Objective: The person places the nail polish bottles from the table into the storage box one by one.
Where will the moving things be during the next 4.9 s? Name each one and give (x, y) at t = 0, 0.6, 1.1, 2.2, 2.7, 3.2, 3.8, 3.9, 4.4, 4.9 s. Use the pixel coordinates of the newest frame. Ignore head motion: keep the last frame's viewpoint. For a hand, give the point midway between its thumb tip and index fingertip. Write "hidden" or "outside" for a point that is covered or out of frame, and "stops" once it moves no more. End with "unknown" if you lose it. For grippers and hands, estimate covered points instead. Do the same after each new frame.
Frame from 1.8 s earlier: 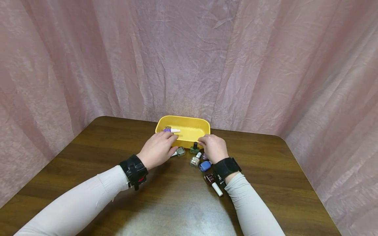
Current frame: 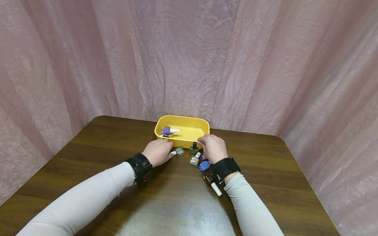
silver glitter nail polish bottle: (179, 151) (179, 151) (179, 151) (179, 149) (182, 138) (183, 131) (185, 128) (185, 128) (184, 132) (183, 135)
left hand: (170, 152) (171, 153) (171, 153) (170, 151) (173, 142) (175, 135) (177, 133) (178, 133) stops

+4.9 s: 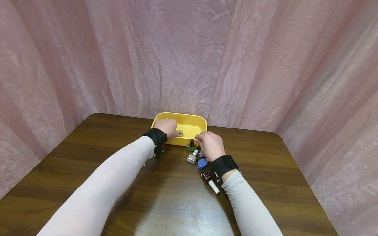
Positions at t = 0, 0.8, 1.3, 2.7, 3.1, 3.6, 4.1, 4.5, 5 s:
left hand: (175, 134) (173, 133) (172, 133) (168, 127) (168, 131) (167, 136) (165, 137) stops

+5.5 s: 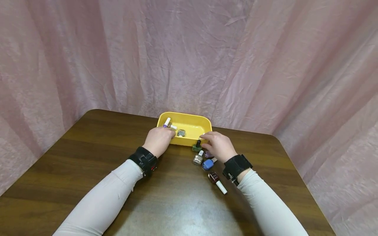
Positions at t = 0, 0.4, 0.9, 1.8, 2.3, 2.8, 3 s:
right hand: (199, 141) (197, 142) (196, 145) (195, 148) stops

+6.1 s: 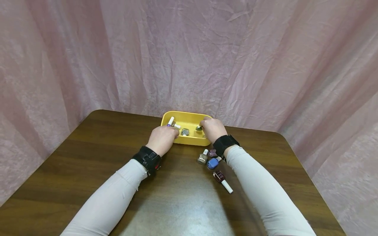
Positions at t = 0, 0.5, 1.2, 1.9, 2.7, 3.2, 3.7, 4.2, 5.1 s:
right hand: (200, 127) (199, 131) (199, 133) (199, 134) (196, 129) (198, 128) (204, 129) (210, 131) (223, 138)

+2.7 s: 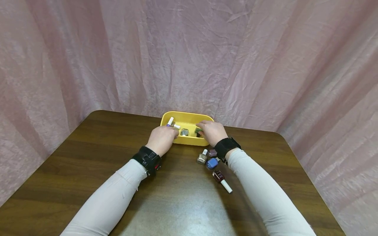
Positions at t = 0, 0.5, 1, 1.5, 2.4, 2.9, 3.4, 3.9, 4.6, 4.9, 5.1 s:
right hand: (196, 129) (197, 128) (203, 129) (209, 131) (222, 138) (224, 139) (221, 141) (221, 143) (223, 146) (225, 147) (226, 148)

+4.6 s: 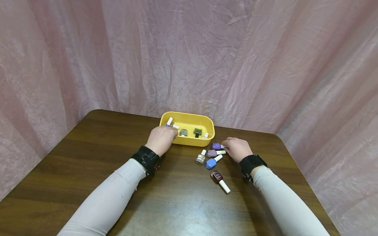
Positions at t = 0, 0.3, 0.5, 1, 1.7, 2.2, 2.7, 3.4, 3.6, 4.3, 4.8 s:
purple nail polish bottle with white cap: (217, 146) (219, 147) (220, 147) (223, 145) (218, 137) (211, 133) (202, 131) (196, 132) (195, 134) (193, 135) (192, 136)
right hand: (221, 147) (223, 148) (225, 148) (227, 146) (223, 139) (216, 135) (208, 133) (201, 134) (201, 135) (199, 136) (198, 137)

